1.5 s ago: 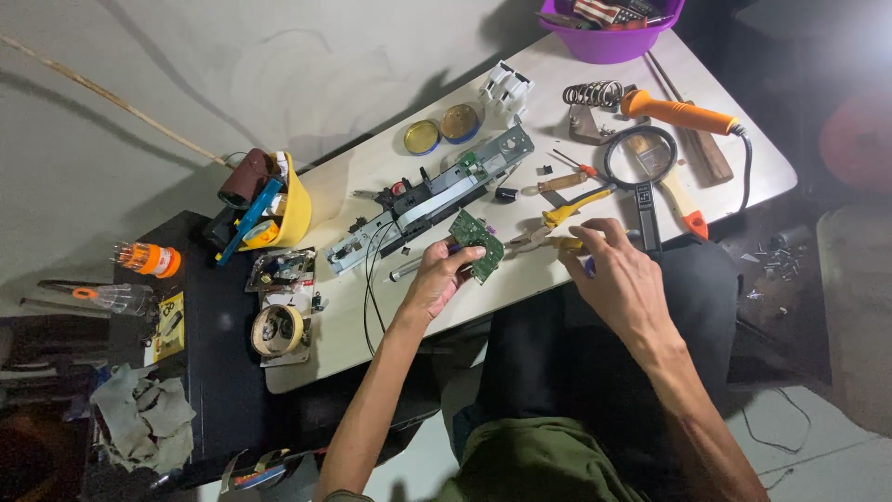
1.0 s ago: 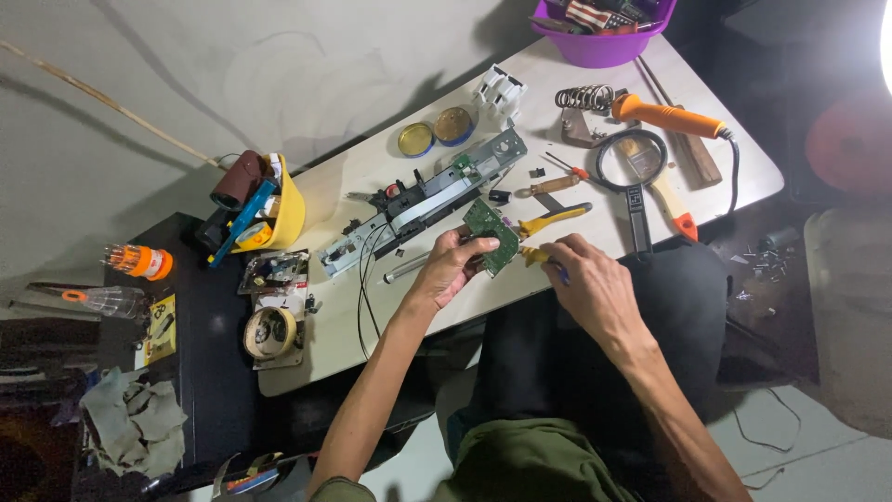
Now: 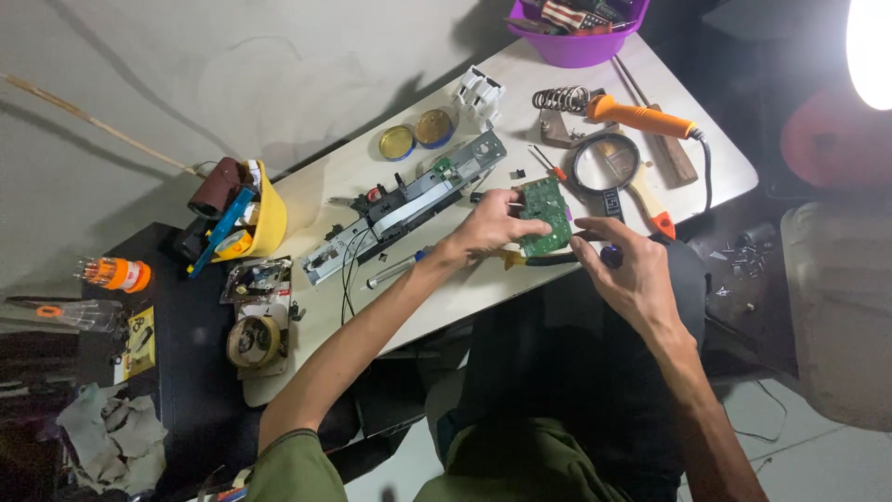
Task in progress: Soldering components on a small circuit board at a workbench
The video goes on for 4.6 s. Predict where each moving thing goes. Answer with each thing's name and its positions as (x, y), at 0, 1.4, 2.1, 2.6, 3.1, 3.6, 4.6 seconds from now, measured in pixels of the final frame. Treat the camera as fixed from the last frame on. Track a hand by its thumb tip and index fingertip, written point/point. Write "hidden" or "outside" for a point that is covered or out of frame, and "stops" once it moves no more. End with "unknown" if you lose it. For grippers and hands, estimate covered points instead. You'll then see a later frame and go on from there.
small green circuit board: (544, 216) (461, 273) (458, 273) (455, 274) (454, 275) (450, 275) (447, 279)
blue solder wire spool: (612, 257) (506, 300) (511, 305) (497, 310) (497, 310) (497, 314) (548, 312)
left hand: (561, 231)/(541, 225) (466, 284)/(454, 259) (461, 286)/(452, 260) (459, 291)/(450, 261) (455, 287)/(440, 260) (452, 290)/(454, 278) (452, 298)/(452, 281)
right hand: (572, 245)/(574, 224) (482, 295)/(479, 280) (485, 302)/(486, 290) (470, 307)/(469, 288) (469, 306)/(468, 288) (471, 309)/(467, 289) (555, 303)/(528, 279)

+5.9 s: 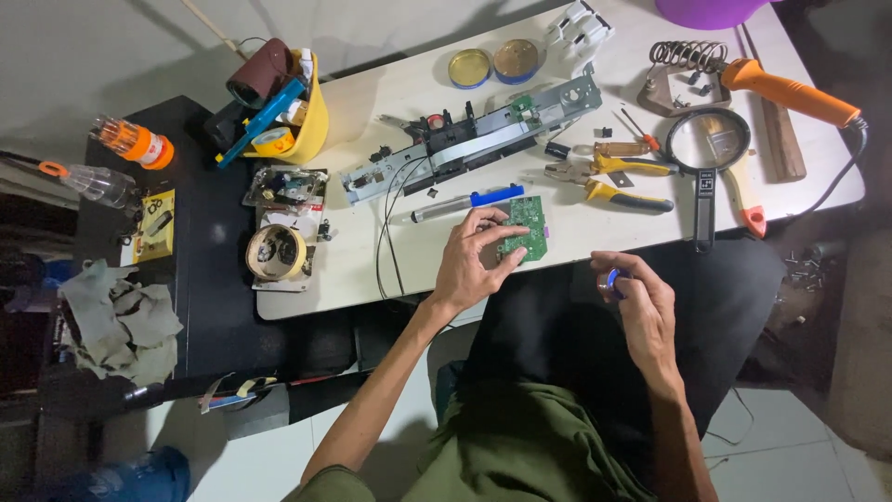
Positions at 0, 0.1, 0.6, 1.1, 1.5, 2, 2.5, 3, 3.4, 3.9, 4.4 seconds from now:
small green circuit board: (523, 230) (522, 230) (517, 231) (521, 232) (526, 231) (535, 219) (535, 219) (535, 219) (535, 219) (545, 214) (542, 232)
blue solder wire spool: (613, 283) (615, 283) (617, 280) (606, 261) (592, 238) (541, 213) (529, 221) (526, 233) (529, 234) (523, 236) (476, 245)
left hand: (524, 251)/(526, 231) (526, 255)/(526, 232) (531, 262)/(527, 231) (533, 260)/(529, 229) (536, 259)/(531, 229) (547, 257)/(521, 197) (520, 257)/(526, 190) (538, 237)/(528, 211) (528, 229)/(529, 213) (525, 228)/(524, 216) (477, 237)/(477, 227)
right hand: (618, 281)/(596, 256) (617, 280)/(593, 257) (594, 278)/(592, 256) (578, 278)/(596, 239) (574, 255)/(592, 216) (529, 235)/(538, 192) (530, 245)/(530, 201) (529, 257)/(527, 211) (536, 261)/(540, 211) (532, 262)/(539, 225) (531, 262)/(538, 225)

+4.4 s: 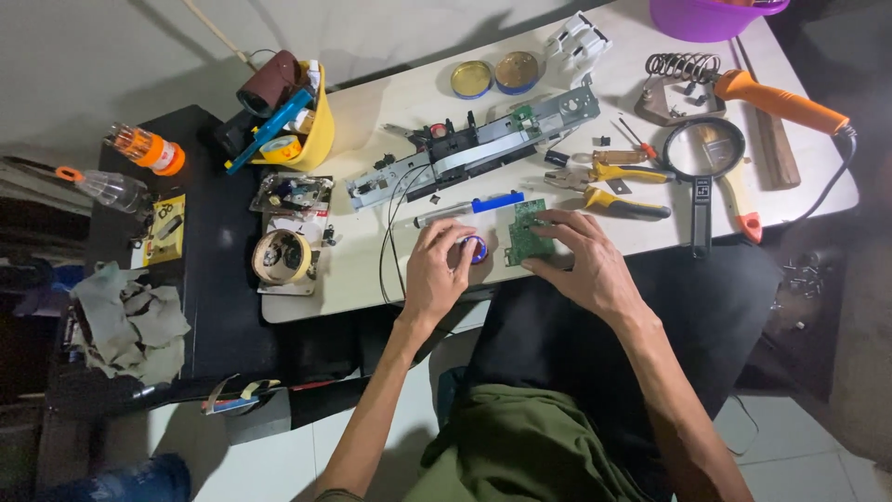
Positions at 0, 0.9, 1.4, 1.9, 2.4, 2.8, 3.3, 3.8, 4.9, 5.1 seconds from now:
small green circuit board: (530, 233) (547, 236) (548, 234) (550, 233) (555, 233) (572, 235) (579, 236) (575, 231) stops
blue solder wire spool: (472, 250) (466, 247) (505, 251) (509, 261) (516, 259) (521, 254) stops
left hand: (474, 242)/(474, 232) (482, 237)/(487, 236) (522, 244)/(523, 243) (527, 248)/(534, 242) (534, 248)/(543, 241) (546, 238)/(547, 238) (544, 235)/(543, 233) stops
right hand: (527, 266)/(534, 231) (531, 269)/(534, 231) (541, 270)/(536, 231) (540, 271)/(536, 225) (536, 273)/(559, 225) (542, 269)/(567, 232) (543, 268)/(568, 233) (558, 244)/(558, 235) stops

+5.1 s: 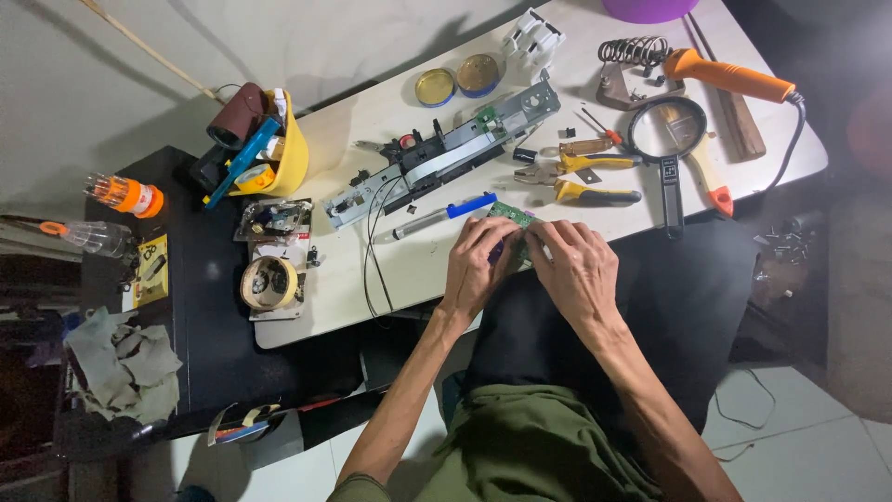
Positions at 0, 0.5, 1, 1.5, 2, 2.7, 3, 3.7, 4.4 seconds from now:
small green circuit board: (513, 229) (512, 229) (522, 231) (530, 224) (528, 222) (530, 223) (532, 226) (533, 225) (540, 225)
blue solder wire spool: (495, 252) (494, 252) (496, 251) (493, 239) (498, 244) hidden hidden (502, 246) (507, 236)
left hand: (520, 233)/(521, 228) (519, 234)/(519, 229) (522, 233)/(521, 229) (520, 225)/(518, 221) (522, 226)/(519, 226) (527, 248)/(528, 245) (524, 248)/(530, 244) (535, 237)/(535, 239) (533, 222)/(530, 222)
right hand: (531, 237)/(533, 233) (532, 236)/(534, 233) (537, 253)/(548, 219) (543, 243)/(548, 207) (544, 242)/(549, 209) (546, 239)/(554, 203) (554, 254)/(562, 228) (539, 258)/(547, 246) (544, 253)/(551, 241)

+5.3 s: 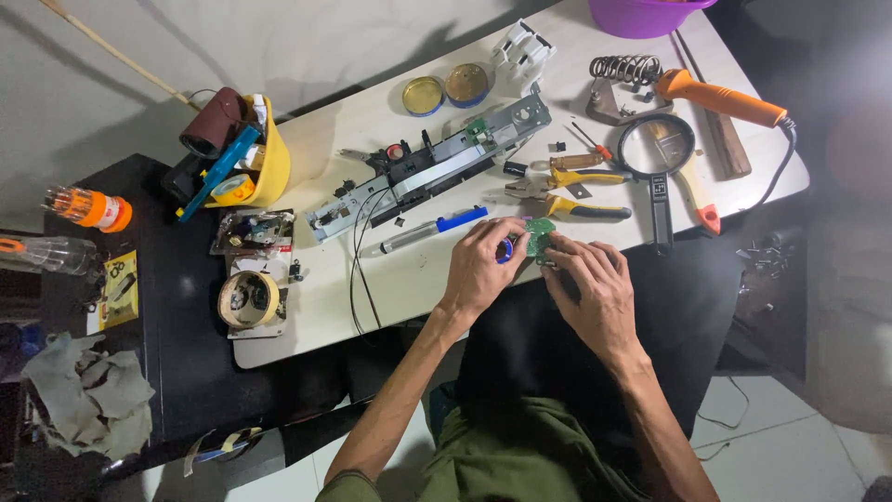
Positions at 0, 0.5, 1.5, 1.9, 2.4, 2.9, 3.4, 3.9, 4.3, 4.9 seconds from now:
right hand: (542, 267)/(548, 255) (542, 268)/(548, 255) (541, 267)/(549, 255) (543, 267)/(550, 258) (545, 268)/(549, 255) (544, 268)/(547, 253) (545, 269)/(548, 255) (621, 242)/(620, 230) (678, 199)/(694, 167) (700, 104)/(706, 95)

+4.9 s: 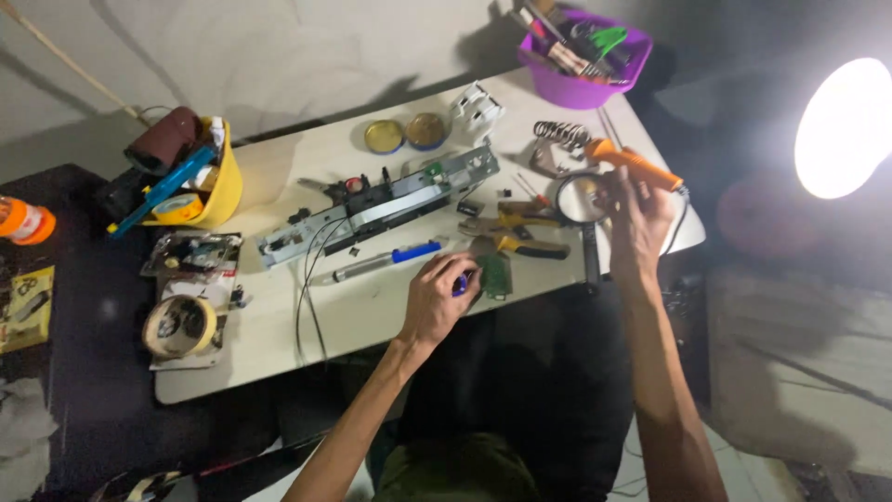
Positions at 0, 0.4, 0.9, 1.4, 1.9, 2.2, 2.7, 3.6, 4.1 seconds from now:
orange soldering iron: (623, 160) (647, 173) (652, 261) (616, 305) (595, 300) (587, 296) (580, 296) stops
right hand: (621, 164)/(625, 158) (645, 179)/(654, 164) (646, 253)/(658, 251) (606, 299)/(618, 294) (580, 295)/(594, 283) (575, 290)/(585, 280) (569, 290)/(578, 282) stops

